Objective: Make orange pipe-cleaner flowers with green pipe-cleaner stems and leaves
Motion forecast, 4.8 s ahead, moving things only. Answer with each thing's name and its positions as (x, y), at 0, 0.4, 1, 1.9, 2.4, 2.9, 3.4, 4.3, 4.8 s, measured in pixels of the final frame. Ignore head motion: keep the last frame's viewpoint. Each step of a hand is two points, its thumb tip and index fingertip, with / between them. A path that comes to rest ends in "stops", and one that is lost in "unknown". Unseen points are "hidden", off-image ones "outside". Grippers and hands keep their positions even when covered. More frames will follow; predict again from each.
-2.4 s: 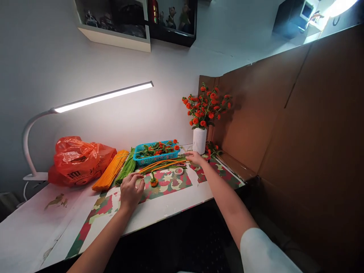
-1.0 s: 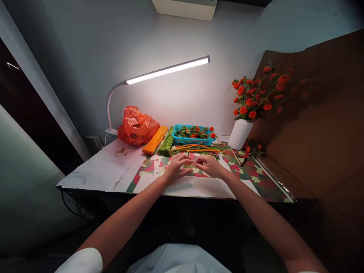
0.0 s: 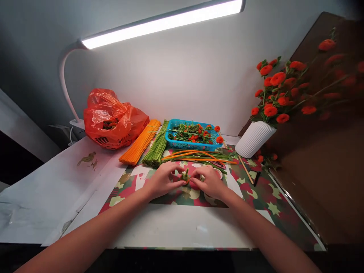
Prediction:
left hand: (187, 182)/(185, 176) (186, 178)/(186, 178) (184, 177)/(184, 181) (186, 179)/(184, 184) (187, 177)/(186, 177) (186, 177)/(187, 180) (192, 186)/(189, 182) (187, 170)/(191, 184) (192, 182)/(189, 173)

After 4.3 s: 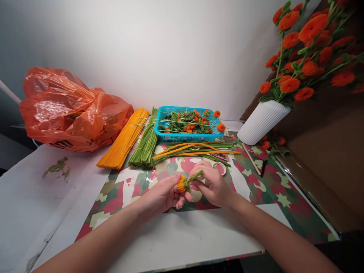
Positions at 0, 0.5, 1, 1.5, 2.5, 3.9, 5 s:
left hand: (183, 173)/(190, 188) (190, 187)/(187, 174) (184, 177)/(188, 181) (183, 174)/(187, 190) (190, 189)/(189, 183) (191, 191)/(190, 178) (183, 180)/(184, 179)

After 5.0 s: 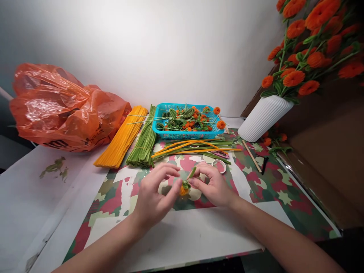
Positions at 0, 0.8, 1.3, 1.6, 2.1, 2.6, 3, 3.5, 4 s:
orange pipe-cleaner flower with green stem: (185, 187) (183, 203) (185, 201) (188, 194) (187, 194) (185, 196) (188, 178) (185, 208) (185, 206)
left hand: (181, 179)/(182, 178) (189, 195)/(190, 203) (188, 192)/(184, 200) (190, 188)/(189, 193) (191, 185)/(187, 197) (188, 187)/(183, 198) (180, 182)/(180, 190) (190, 197)/(184, 206) (193, 195)/(191, 207)
right hand: (187, 178)/(192, 184) (186, 189)/(187, 194) (186, 186)/(187, 190) (189, 180)/(193, 188) (189, 179)/(187, 183) (189, 183)/(190, 189) (186, 183)/(188, 190) (188, 185)/(188, 192) (190, 186)/(188, 190)

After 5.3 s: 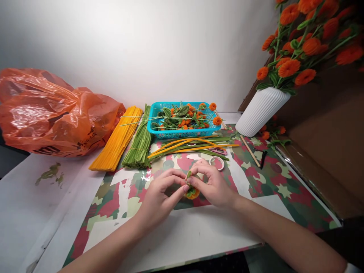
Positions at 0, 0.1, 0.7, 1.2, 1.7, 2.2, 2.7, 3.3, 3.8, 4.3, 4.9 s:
orange pipe-cleaner flower with green stem: (191, 191) (192, 191) (193, 196) (177, 207) (180, 206) (184, 193) (179, 202) (178, 208) (174, 202) (172, 217) (174, 203)
left hand: (187, 184)/(189, 189) (187, 184)/(190, 188) (191, 189)/(195, 191) (187, 193)/(183, 207) (188, 190)/(190, 205) (184, 185)/(185, 187) (188, 189)/(186, 200) (188, 189)/(186, 202) (179, 183)/(178, 194) (186, 195)/(182, 210) (187, 190)/(185, 202)
right hand: (188, 178)/(190, 183) (188, 177)/(189, 183) (186, 178)/(188, 185) (188, 184)/(184, 185) (189, 185)/(186, 187) (188, 180)/(187, 183) (188, 183)/(185, 185) (185, 184)/(182, 185) (190, 186)/(184, 165) (184, 190)/(188, 191) (186, 185)/(186, 188)

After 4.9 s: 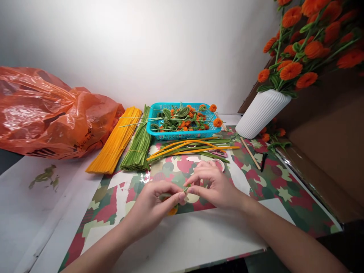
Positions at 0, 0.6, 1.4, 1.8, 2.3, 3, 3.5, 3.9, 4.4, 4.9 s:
orange pipe-cleaner flower with green stem: (173, 208) (175, 217) (177, 214) (174, 212) (167, 224) (166, 223) (165, 223) (169, 216) (165, 204) (166, 189)
left hand: (187, 194)/(185, 207) (187, 196)/(184, 210) (185, 194)/(185, 207) (178, 192)/(178, 204) (181, 196)/(175, 212) (176, 190)/(172, 203) (182, 199)/(182, 212) (184, 193)/(181, 210) (183, 186)/(181, 200) (187, 125)/(186, 135)
right hand: (186, 189)/(186, 192) (184, 192)/(183, 191) (186, 189)/(185, 193) (184, 195)/(189, 191) (188, 195)/(196, 202) (179, 193)/(191, 200) (182, 197)/(188, 198) (182, 197)/(182, 191) (183, 183)/(181, 182) (193, 119)/(191, 123)

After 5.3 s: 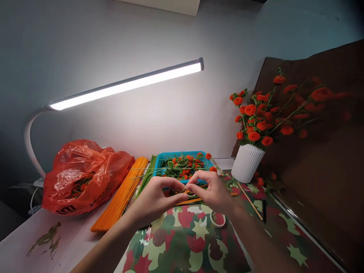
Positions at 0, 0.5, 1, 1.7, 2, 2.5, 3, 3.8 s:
orange pipe-cleaner flower with green stem: (173, 231) (175, 212) (182, 212) (187, 212) (179, 209) (177, 209) (175, 225) hidden
left hand: (189, 192)/(187, 198) (188, 196)/(187, 207) (192, 199)/(188, 205) (191, 200)/(187, 206) (194, 198)/(189, 204) (192, 195)/(189, 207) (191, 198)/(185, 211) (174, 180)/(168, 188)
right hand: (187, 185)/(188, 191) (188, 189)/(187, 194) (192, 186)/(192, 191) (195, 186)/(194, 192) (193, 188)/(192, 195) (192, 190)/(189, 196) (192, 194)/(194, 205) (190, 210)/(198, 217)

